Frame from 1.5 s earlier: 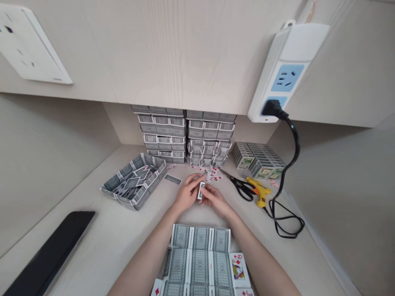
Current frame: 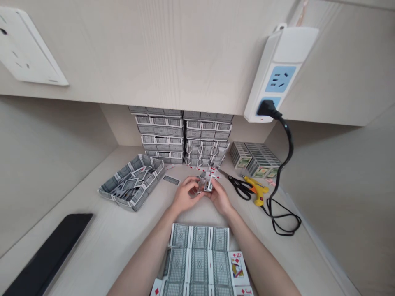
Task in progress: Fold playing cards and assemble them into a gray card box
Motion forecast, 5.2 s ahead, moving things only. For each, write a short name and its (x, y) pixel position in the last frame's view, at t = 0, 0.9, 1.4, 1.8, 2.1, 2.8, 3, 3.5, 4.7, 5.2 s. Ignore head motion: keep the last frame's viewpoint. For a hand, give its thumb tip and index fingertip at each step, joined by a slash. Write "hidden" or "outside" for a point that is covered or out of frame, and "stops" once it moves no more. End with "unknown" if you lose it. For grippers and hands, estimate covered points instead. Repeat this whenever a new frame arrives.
left hand: (203, 194)/(200, 192) (199, 197)/(198, 196) (197, 197)/(198, 196) (201, 196)/(200, 195) (204, 198)/(203, 186) (207, 201)/(206, 181) (207, 201)/(207, 181) (200, 185)/(200, 180) (199, 195)/(201, 179) (197, 194)/(203, 180)
right hand: (213, 181)/(207, 182) (205, 185)/(202, 183) (203, 186)/(201, 184) (204, 186)/(202, 184) (204, 187)/(202, 181) (205, 186)/(202, 184) (206, 186)/(203, 183) (201, 194)/(205, 178) (206, 186)/(204, 182) (205, 187)/(204, 185)

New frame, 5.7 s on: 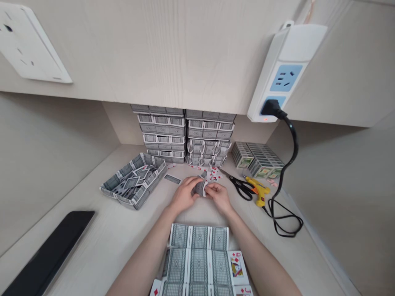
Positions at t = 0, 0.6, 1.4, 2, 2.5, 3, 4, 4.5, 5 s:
left hand: (197, 196)/(205, 181) (196, 193)/(203, 180) (200, 193)/(203, 179) (201, 188)/(199, 179) (199, 183)/(199, 191) (200, 183)/(197, 193) (199, 187)/(190, 195) (203, 193)/(200, 197) (198, 184)/(196, 192)
right hand: (205, 188)/(206, 189) (204, 188)/(206, 192) (203, 191)/(201, 183) (202, 191)/(200, 188) (197, 200)/(202, 192) (197, 201)/(201, 194) (203, 189)/(204, 197) (205, 186)/(204, 201) (201, 190)/(201, 195)

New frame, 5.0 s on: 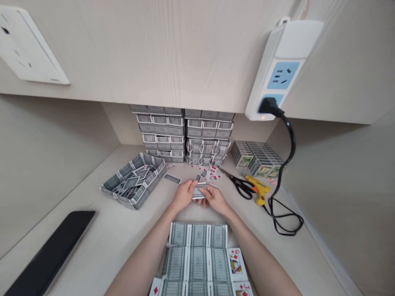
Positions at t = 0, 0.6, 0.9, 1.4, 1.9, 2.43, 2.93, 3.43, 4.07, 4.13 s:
folded gray playing card: (199, 192) (202, 191) (202, 191) (203, 185) (203, 189) (206, 189) (218, 175) (219, 181) (216, 181) (215, 181)
partly assembled gray card box: (197, 262) (197, 262) (197, 262) (197, 262) (197, 262) (197, 255) (193, 215) (192, 213) (195, 226) (195, 229)
left hand: (197, 183)/(195, 192) (203, 190)/(199, 193) (200, 185)/(198, 194) (203, 193)/(201, 195) (200, 193)/(199, 202) (196, 224)/(199, 219) (185, 187)/(184, 186) (179, 191)/(178, 192) (187, 199)/(190, 194) (188, 201)/(192, 196)
right hand: (201, 189)/(201, 195) (206, 184)/(204, 187) (205, 184)/(204, 185) (205, 185)/(206, 182) (207, 186)/(208, 189) (211, 184)/(213, 192) (223, 178)/(224, 181) (224, 178)/(224, 179) (222, 178)/(220, 180) (220, 178)/(219, 181)

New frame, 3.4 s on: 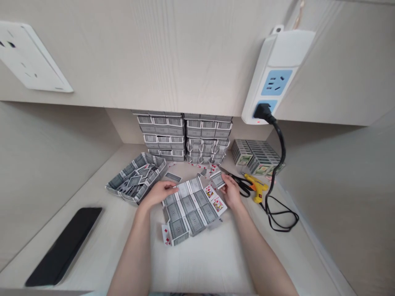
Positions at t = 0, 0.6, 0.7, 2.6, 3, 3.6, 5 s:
folded gray playing card: (217, 180) (214, 180) (214, 180) (195, 192) stops
partly assembled gray card box: (191, 210) (194, 220) (194, 223) (189, 230) stops
green playing card pack: (244, 159) (244, 159) (244, 159) (246, 157) (222, 161) (196, 183) (198, 184)
left hand: (179, 190)/(179, 190) (187, 197)/(190, 192) (188, 199)/(191, 194) (182, 177)/(184, 180) (182, 177)/(184, 180) (189, 188)/(190, 184) (193, 194)/(191, 176)
right hand: (223, 177)/(222, 178) (220, 177)/(219, 178) (219, 177)/(218, 179) (249, 153)/(253, 154) (230, 161)/(227, 164) (204, 183)/(204, 180) (206, 183)/(207, 174)

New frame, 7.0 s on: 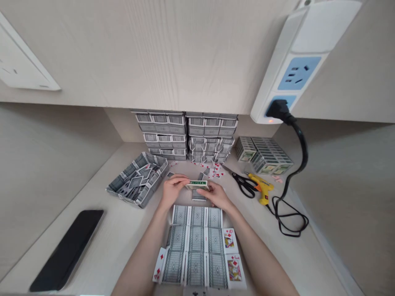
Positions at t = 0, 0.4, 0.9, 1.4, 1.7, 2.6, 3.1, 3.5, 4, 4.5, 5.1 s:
left hand: (188, 181)/(189, 181) (189, 181)/(189, 182) (188, 181)/(188, 184) (184, 178)/(182, 184) (184, 178)/(182, 182) (195, 186)/(192, 190) (197, 190)/(193, 189) (196, 187)/(192, 193) (193, 185)/(193, 192) (195, 187)/(192, 192) (195, 186)/(192, 184)
right hand: (201, 191)/(202, 187) (202, 188)/(203, 192) (207, 183)/(207, 189) (210, 180)/(208, 189) (211, 180)/(209, 190) (207, 185)/(206, 192) (207, 187)/(206, 192) (209, 186)/(208, 191) (209, 184)/(208, 191) (206, 186)/(205, 189) (205, 185)/(206, 192)

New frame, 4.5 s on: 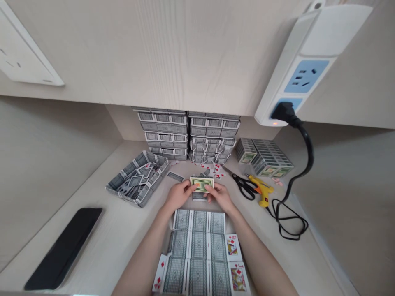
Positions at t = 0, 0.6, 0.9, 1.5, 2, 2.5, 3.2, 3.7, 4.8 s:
green playing card pack: (202, 184) (201, 184) (201, 183) (203, 183) (203, 182) (203, 183) (206, 180) (206, 182) (211, 191)
left hand: (195, 188)/(192, 192) (195, 187)/(192, 185) (196, 193)/(193, 178) (196, 190)/(195, 188) (195, 189)/(193, 191) (196, 189)/(190, 194) (195, 185)/(196, 192) (197, 189)/(195, 199) (191, 190)/(185, 196)
right hand: (207, 187)/(205, 190) (205, 186)/(206, 192) (206, 185)/(207, 192) (206, 184)/(207, 192) (207, 184)/(207, 191) (209, 186)/(208, 191) (213, 182)/(209, 189) (217, 179)/(208, 188) (216, 179)/(209, 176)

